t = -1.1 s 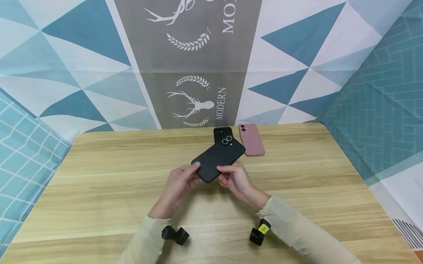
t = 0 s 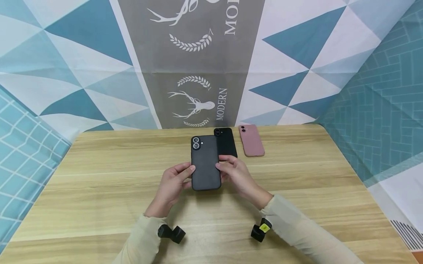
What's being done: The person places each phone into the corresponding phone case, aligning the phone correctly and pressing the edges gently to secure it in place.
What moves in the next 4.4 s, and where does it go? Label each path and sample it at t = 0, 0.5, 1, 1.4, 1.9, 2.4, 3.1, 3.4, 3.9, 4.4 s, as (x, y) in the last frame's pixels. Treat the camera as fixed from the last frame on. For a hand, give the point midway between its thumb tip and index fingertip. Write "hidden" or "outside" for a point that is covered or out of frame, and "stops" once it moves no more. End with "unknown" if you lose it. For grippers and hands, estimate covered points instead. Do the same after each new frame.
phone in dark gray case: (206, 162) (204, 163) (201, 162) (200, 158) (199, 153) (198, 150) (197, 148) (197, 146) stops
left hand: (191, 167) (189, 168) (187, 167) (186, 163) (186, 159) (185, 155) (184, 152) stops
right hand: (213, 164) (211, 165) (208, 164) (206, 161) (205, 157) (204, 153) (203, 151) stops

